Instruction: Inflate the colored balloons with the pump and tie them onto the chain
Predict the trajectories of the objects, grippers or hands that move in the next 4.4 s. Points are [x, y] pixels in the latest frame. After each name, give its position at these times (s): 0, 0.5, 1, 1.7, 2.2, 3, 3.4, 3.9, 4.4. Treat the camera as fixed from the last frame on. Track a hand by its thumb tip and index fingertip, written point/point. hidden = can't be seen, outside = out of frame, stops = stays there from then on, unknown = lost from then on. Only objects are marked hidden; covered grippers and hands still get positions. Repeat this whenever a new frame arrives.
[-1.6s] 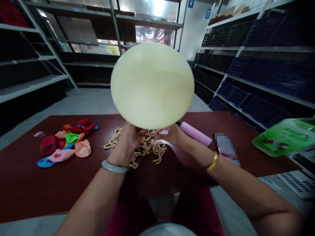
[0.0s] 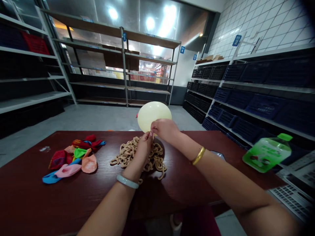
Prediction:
pale yellow balloon: [154, 115] [153, 109] [178, 116] [158, 116] [162, 119] [158, 114] [160, 113] [158, 109] [160, 111]
short beige rope piece: [153, 136] [140, 132] [159, 132] [158, 133] [158, 140] [162, 138] stops
left hand: [154, 133]/[153, 138] [150, 132]/[144, 135] [162, 131]/[158, 130] [159, 131]/[159, 135] [158, 136]/[159, 140] [161, 136]/[164, 137] stops
right hand: [151, 130]/[152, 131] [147, 125]/[148, 133] [154, 135]/[154, 134] [161, 135]/[161, 136] [162, 136]/[161, 135] [165, 135]/[165, 136] stops

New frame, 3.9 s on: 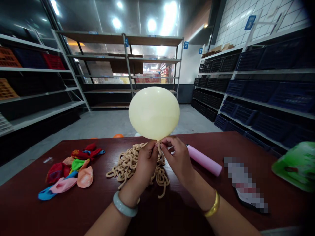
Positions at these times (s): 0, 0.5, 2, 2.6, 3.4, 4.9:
pale yellow balloon: [154, 113] [156, 115] [154, 113] [158, 119] [153, 126] [134, 131]
short beige rope piece: [159, 148] [160, 147] [156, 148] [158, 150] [171, 147] hidden
left hand: [159, 145]/[163, 145] [159, 145]/[163, 145] [159, 145]/[160, 149] [159, 147]/[161, 152] [168, 148]/[166, 153] [145, 144]/[147, 140]
right hand: [163, 145]/[162, 144] [164, 146]/[162, 144] [162, 148]/[157, 148] [162, 146]/[161, 144] [172, 134]/[172, 138] [131, 135]/[132, 136]

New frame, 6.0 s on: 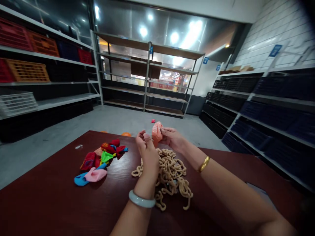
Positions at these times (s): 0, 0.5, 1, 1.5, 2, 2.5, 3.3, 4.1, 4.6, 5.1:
peach balloon: [157, 132] [180, 136] [161, 140] [150, 142] [154, 142] [156, 145] [154, 144] [145, 137] [141, 137] [147, 140]
pink hand pump: hidden hidden [224, 178] [185, 162] [186, 164] [187, 164] [185, 165] [189, 168] [190, 166] [193, 166]
left hand: [146, 135]/[145, 132] [187, 151]/[189, 154] [167, 139]/[169, 141] [152, 138]/[155, 138] [163, 139]/[165, 141] [174, 143]/[172, 145] [174, 141]/[172, 145] [159, 138]/[157, 133] [155, 135]/[153, 130] [169, 139]/[162, 131]
right hand: [158, 137]/[155, 137] [188, 134]/[183, 138] [210, 168]/[212, 162] [185, 168]/[187, 157] [185, 170]/[188, 162] [187, 170]/[188, 160] [185, 174]/[184, 158] [191, 175]/[186, 160] [190, 173]/[188, 157] [193, 172]/[189, 157]

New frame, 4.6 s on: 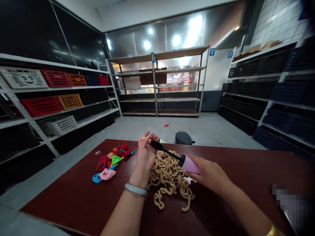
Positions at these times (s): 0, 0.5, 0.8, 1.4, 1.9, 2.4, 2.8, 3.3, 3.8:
peach balloon: [142, 140] [146, 142] [153, 140] [135, 134] [134, 136] [152, 142] [122, 136] [139, 138] [152, 138]
left hand: [149, 137]/[148, 132] [160, 139]/[155, 132] [169, 142]/[169, 141] [155, 138]/[155, 141] [151, 139]/[153, 143] [168, 143]/[169, 148] [139, 134]/[140, 140] [159, 141]/[161, 147] [171, 144]/[173, 154]
right hand: [188, 172]/[186, 156] [190, 171]/[186, 156] [189, 171]/[185, 155] [189, 171]/[185, 154] [187, 174]/[185, 158] [184, 174]/[188, 163] [189, 176]/[190, 167] [186, 180]/[189, 170] [185, 179]/[189, 171]

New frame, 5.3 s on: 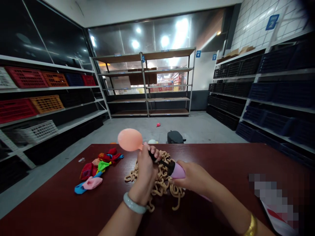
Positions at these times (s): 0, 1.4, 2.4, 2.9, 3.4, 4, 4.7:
peach balloon: [130, 140] [98, 140] [101, 137] [139, 145] [96, 139] [136, 144] [103, 141]
left hand: [148, 142]/[149, 150] [128, 138]/[125, 146] [131, 137]/[131, 145] [162, 149]/[165, 158] [133, 139]/[130, 147] [163, 148]/[166, 159] [136, 139]/[135, 146]
right hand: [174, 182]/[175, 171] [171, 178]/[178, 167] [173, 180]/[176, 168] [175, 178]/[180, 169] [172, 181]/[175, 168] [174, 179]/[178, 168] [178, 177]/[184, 167]

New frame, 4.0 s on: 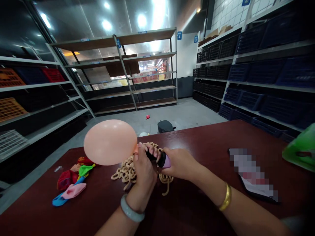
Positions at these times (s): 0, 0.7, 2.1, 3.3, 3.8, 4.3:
peach balloon: [110, 142] [64, 147] [108, 143] [108, 142] [55, 150] [98, 150]
left hand: [144, 142]/[148, 152] [112, 137]/[112, 145] [144, 141]/[147, 149] [144, 143]/[148, 151] [108, 137]/[111, 145] [141, 143]/[148, 154]
right hand: [160, 169]/[164, 157] [164, 166]/[169, 155] [161, 167]/[167, 153] [162, 166]/[163, 157] [163, 166]/[163, 158] [168, 160]/[162, 155]

